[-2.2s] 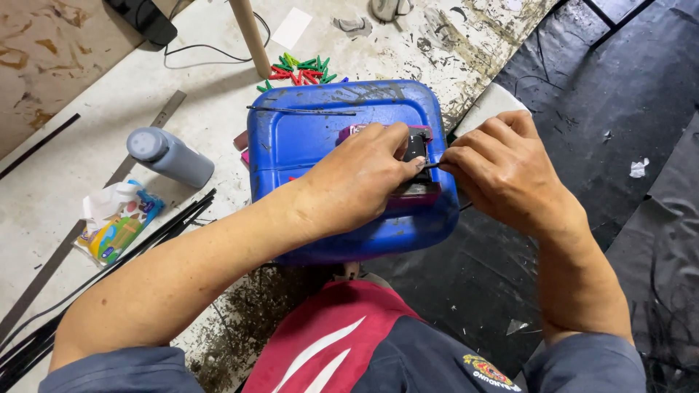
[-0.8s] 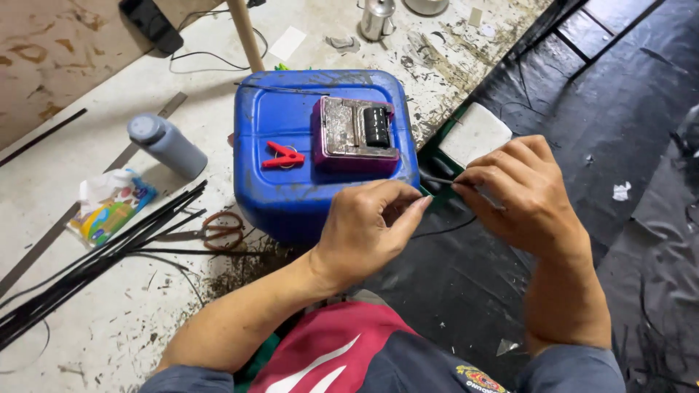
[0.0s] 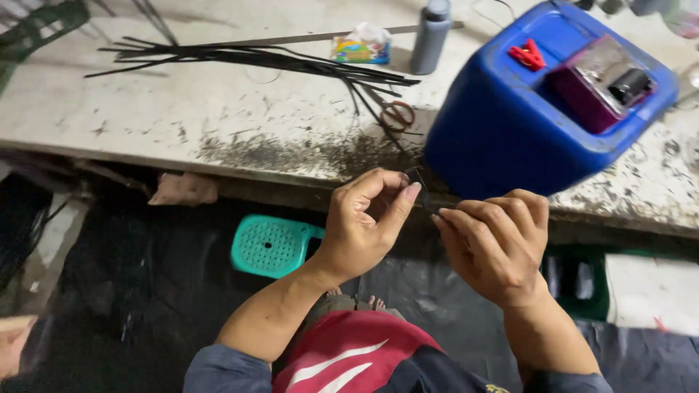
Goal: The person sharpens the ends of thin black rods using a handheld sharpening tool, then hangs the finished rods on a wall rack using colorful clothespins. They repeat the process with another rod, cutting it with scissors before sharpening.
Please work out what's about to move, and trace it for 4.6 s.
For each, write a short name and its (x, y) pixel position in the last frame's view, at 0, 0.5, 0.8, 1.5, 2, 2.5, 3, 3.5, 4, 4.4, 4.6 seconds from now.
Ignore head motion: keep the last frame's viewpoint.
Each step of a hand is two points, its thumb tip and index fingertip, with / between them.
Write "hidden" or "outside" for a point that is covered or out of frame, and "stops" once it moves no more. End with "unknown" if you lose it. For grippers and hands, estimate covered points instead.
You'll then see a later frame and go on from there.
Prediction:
thin black strip: (424, 199) (278, 232) (226, 267) (91, 326) (17, 313) outside outside outside outside hidden hidden
left hand: (415, 188)/(411, 193) (252, 207)/(255, 207) (187, 219)/(187, 224) (31, 263)/(40, 266) outside outside outside outside outside unknown
right hand: (441, 213)/(444, 212) (306, 206)/(307, 211) (244, 224)/(244, 226) (97, 246)/(99, 255) (7, 235)/(14, 243) outside outside outside outside unknown

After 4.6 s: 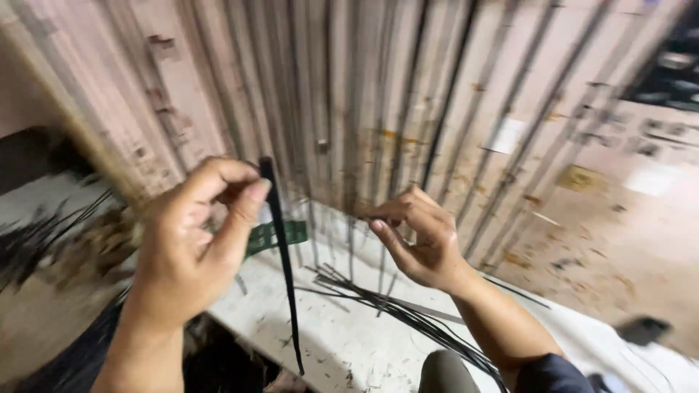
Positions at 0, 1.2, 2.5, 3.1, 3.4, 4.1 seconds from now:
thin black strip: (287, 267) (552, 193) (671, 106) (664, 87) (666, 95) (663, 97)
left hand: (259, 199)/(265, 200) (610, 80)/(611, 85) outside outside outside outside
right hand: (374, 224)/(371, 215) outside outside outside outside outside

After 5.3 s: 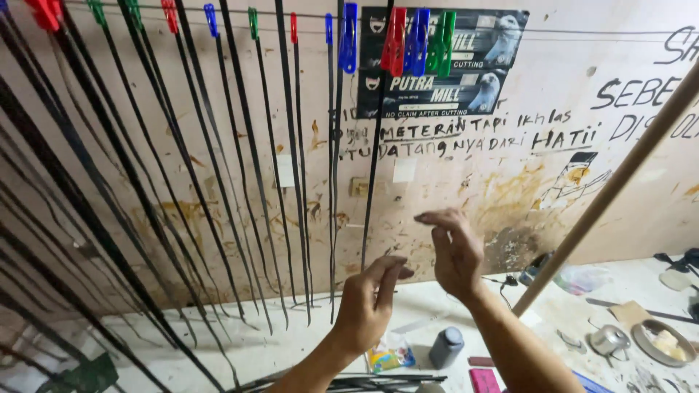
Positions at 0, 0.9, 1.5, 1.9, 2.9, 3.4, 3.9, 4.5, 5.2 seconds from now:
thin black strip: hidden hidden hidden hidden (363, 378) (393, 383) (422, 390) outside outside
left hand: (398, 269)/(409, 263) outside outside outside (387, 383)/(386, 378) (407, 384)/(408, 381) outside/(441, 392) outside/(462, 392) outside
right hand: (436, 225)/(419, 220) outside outside outside outside (429, 381)/(430, 380) (471, 387)/(479, 384) (479, 388)/(480, 380) outside/(489, 390)

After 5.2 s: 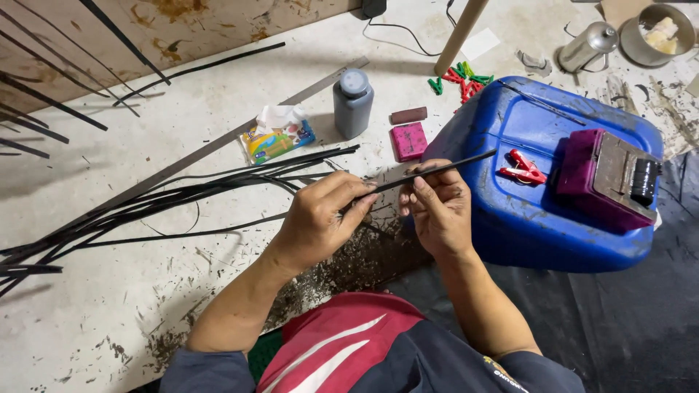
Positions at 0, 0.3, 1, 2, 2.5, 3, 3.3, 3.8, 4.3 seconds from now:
thin black strip: (295, 213) (287, 218) (283, 220) (232, 237) (220, 225) (203, 217) (181, 197) (177, 206) (145, 211)
left hand: (374, 195)/(379, 190) (357, 197)/(361, 193) (291, 213)/(292, 207) (226, 237)/(227, 227) (221, 231)/(224, 224) (241, 237)/(237, 232) (256, 219)/(254, 210) (253, 234)/(230, 205) (221, 249)/(191, 218)
right hand: (417, 179)/(418, 170) (408, 175)/(407, 171) (365, 153)/(356, 153) (308, 171)/(300, 176) (290, 193)/(298, 193) (272, 216)/(271, 207) (279, 222)/(279, 212) (337, 189)/(338, 172) (355, 201)/(346, 183)

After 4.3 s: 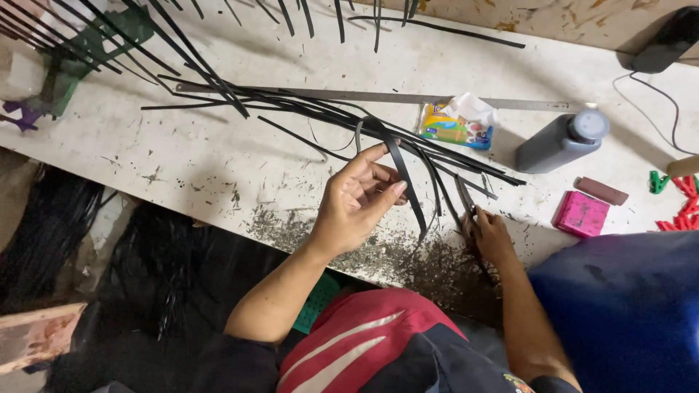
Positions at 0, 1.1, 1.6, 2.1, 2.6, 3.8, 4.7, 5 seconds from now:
thin black strip: (369, 120) (378, 126) (378, 126) (378, 125) (377, 124) (373, 123) (388, 143) (382, 126)
orange-handled scissors: (471, 212) (435, 226) (434, 227) (434, 227) (435, 227) (429, 225) (435, 207) (435, 215)
left hand: (396, 188)/(393, 149) (399, 198)/(398, 156) (401, 200)/(397, 155) (398, 199)/(393, 153) (399, 202)/(392, 151) (395, 199)/(391, 150) (410, 213)/(406, 163) (394, 178)/(387, 127)
right hand: (473, 225)/(478, 205) (424, 246)/(433, 216) (420, 247)/(432, 214) (426, 247)/(434, 221) (418, 247)/(430, 216) (416, 246)/(426, 220) (416, 221)/(437, 195) (419, 238)/(431, 213)

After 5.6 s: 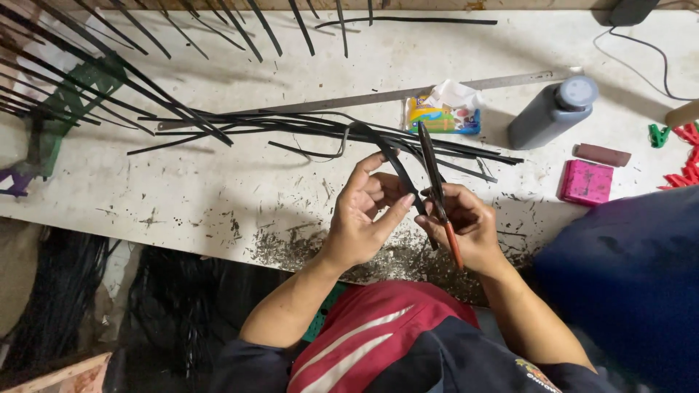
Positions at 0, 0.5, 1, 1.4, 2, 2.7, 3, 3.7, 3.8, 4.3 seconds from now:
thin black strip: (388, 153) (392, 157) (398, 172) (393, 177) (411, 196) (413, 204) (412, 189) (398, 195) (395, 194) (404, 206)
orange-handled scissors: (439, 199) (443, 198) (444, 204) (446, 214) (442, 200) (449, 221) (448, 202) (438, 216) (436, 217) (431, 205)
left hand: (405, 200)/(393, 156) (407, 198)/(392, 151) (403, 189)/(388, 142) (384, 166)/(365, 123) (396, 173)/(378, 141) (392, 171)/(375, 149) (413, 188)/(400, 165) (366, 149)/(362, 139) (358, 148)/(356, 137) (374, 169)/(374, 156)
right hand: (417, 222)/(429, 192) (423, 223)/(432, 195) (423, 229)/(432, 200) (431, 239)/(437, 211) (423, 226)/(430, 200) (438, 249)/(441, 224) (427, 227)/(434, 199) (425, 242)/(429, 218) (425, 244)/(429, 219) (414, 228)/(430, 197)

